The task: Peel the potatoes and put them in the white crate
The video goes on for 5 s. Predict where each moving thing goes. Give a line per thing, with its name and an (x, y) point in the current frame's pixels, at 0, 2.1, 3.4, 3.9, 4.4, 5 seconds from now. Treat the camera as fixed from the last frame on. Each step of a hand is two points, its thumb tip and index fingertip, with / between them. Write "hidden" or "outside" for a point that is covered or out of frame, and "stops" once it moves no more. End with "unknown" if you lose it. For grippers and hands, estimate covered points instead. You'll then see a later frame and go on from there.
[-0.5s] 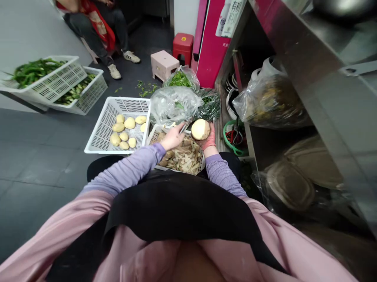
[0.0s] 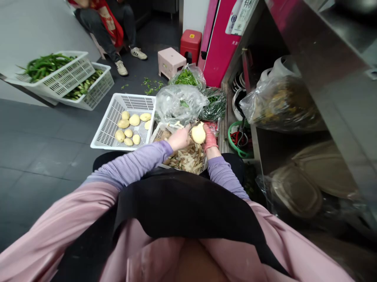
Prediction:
metal vegetable peeler: (192, 126) (190, 142) (187, 130) (185, 138) (194, 153) (190, 154)
large round potato: hidden (209, 127) (204, 129) (196, 137) (208, 130) (209, 130)
left hand: (188, 140)/(192, 130) (189, 146)/(193, 136) (187, 141)/(193, 132) (185, 143)/(188, 132) (190, 155)/(196, 144) (189, 157)/(194, 147)

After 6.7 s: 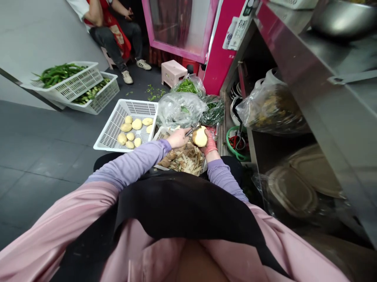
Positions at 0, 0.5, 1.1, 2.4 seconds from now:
metal vegetable peeler: (190, 132) (196, 139) (192, 126) (191, 141)
large round potato: (200, 137) (202, 135) (204, 134) (210, 130)
left hand: (188, 141)/(194, 133) (194, 147)/(196, 136) (189, 132)/(193, 126) (191, 145)/(196, 136)

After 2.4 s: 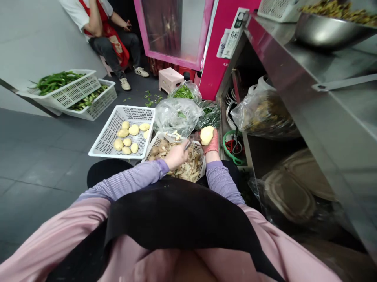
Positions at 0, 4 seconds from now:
metal vegetable peeler: (187, 146) (156, 158)
large round potato: (207, 135) (135, 136)
left hand: (188, 150)/(192, 141) (159, 164)/(157, 164)
right hand: (213, 130)/(206, 127) (178, 164)/(176, 163)

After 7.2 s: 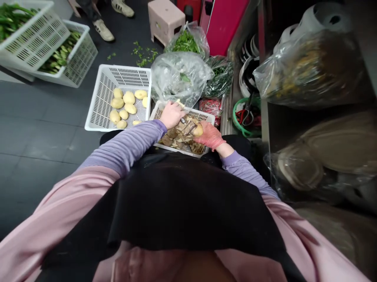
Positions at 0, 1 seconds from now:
oval potato: (197, 130) (201, 123)
left hand: (180, 114)/(180, 117) (184, 105)/(183, 109)
right hand: (192, 140)/(194, 130) (193, 128)/(196, 119)

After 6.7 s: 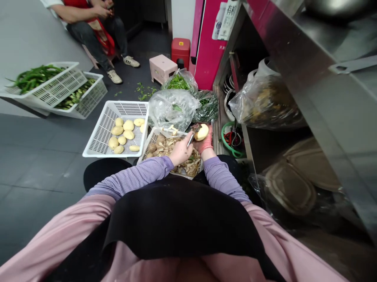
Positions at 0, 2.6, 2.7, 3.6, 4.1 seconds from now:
metal vegetable peeler: (190, 140) (185, 133) (186, 127) (194, 149) (189, 130)
left hand: (189, 144)/(191, 131) (185, 138)/(187, 127) (184, 133)/(189, 122) (190, 155)/(194, 143) (188, 141)/(191, 128)
right hand: (208, 125)/(199, 125) (213, 123)/(205, 124) (206, 123)/(201, 124) (214, 126)/(209, 125) (214, 123)/(206, 125)

